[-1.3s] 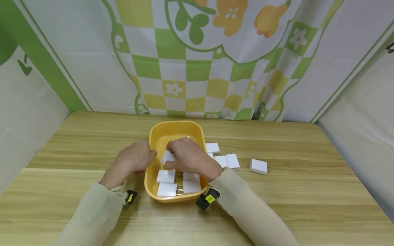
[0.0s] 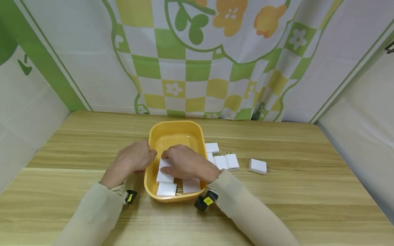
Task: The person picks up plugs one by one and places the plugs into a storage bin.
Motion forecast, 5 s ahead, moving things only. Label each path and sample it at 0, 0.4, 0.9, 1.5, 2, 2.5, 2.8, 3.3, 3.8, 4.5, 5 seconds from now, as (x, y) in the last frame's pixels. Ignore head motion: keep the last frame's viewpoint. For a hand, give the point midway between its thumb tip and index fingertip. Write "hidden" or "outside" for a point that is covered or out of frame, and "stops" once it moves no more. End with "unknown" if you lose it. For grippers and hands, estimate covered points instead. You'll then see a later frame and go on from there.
white plug: (232, 161) (232, 161) (232, 161) (232, 161) (232, 161) (232, 160) (233, 160) (232, 157) (233, 154) (232, 151) (232, 149)
right hand: (158, 165) (158, 168) (157, 167) (189, 144) (224, 153) (224, 157) (223, 156) (223, 150) (225, 147) (223, 151) (225, 151)

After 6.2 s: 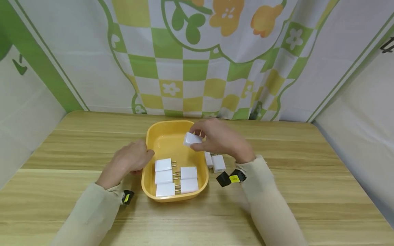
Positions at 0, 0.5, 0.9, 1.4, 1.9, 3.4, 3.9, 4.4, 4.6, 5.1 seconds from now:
white plug: (193, 140) (174, 138) (168, 137) (164, 145) (166, 152) (164, 154) stops
right hand: (186, 141) (168, 139) (161, 138) (158, 145) (160, 153) (159, 155) (165, 142) (200, 130) (205, 135) (204, 147)

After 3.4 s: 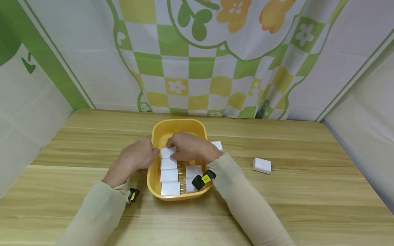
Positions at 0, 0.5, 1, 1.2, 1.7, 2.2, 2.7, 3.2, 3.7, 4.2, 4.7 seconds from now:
white plug: (217, 146) (217, 146) (217, 146) (217, 146) (213, 146) (214, 145) (221, 132) (195, 139) (187, 151) (187, 155) (191, 158)
right hand: (164, 153) (170, 140) (205, 129) (210, 133) (210, 146) (211, 146) (217, 136) (191, 141) (185, 151) (187, 155) (190, 158)

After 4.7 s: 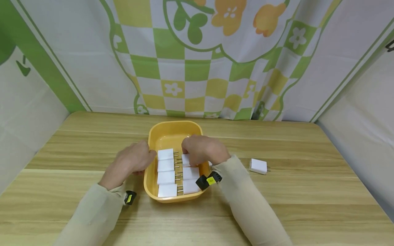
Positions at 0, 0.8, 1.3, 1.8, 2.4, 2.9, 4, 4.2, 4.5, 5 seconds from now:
white plug: (220, 162) (220, 162) (220, 162) (220, 162) (220, 162) (220, 162) (221, 155) (221, 155) (223, 153) (205, 132)
right hand: (187, 160) (188, 159) (187, 160) (185, 157) (192, 140) (213, 148) (218, 152) (217, 155) (218, 151) (200, 135)

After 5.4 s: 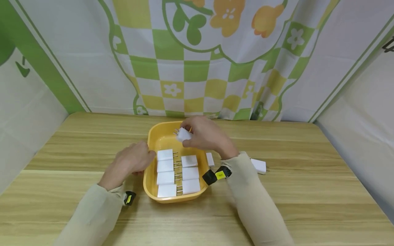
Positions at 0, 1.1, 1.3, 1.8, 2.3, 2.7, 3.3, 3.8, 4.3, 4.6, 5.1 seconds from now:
white plug: (184, 135) (186, 150) stops
white plug: (259, 166) (259, 166) (259, 166) (259, 166) (259, 166) (259, 166) (259, 166) (259, 166) (256, 167) (255, 165) (250, 162)
right hand: (178, 136) (181, 149) (181, 150) (182, 150) (183, 150) (175, 147) (186, 142) (218, 150) (241, 163) (246, 166) (244, 163)

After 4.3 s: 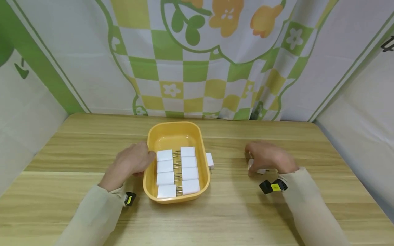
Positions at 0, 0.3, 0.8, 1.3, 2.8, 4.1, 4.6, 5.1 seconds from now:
white plug: (255, 167) (254, 165) (249, 162) (232, 149) (164, 141) (163, 146) stops
right hand: (241, 163) (245, 166) (244, 163) (226, 150) (160, 144) (164, 147) (163, 147) (161, 147)

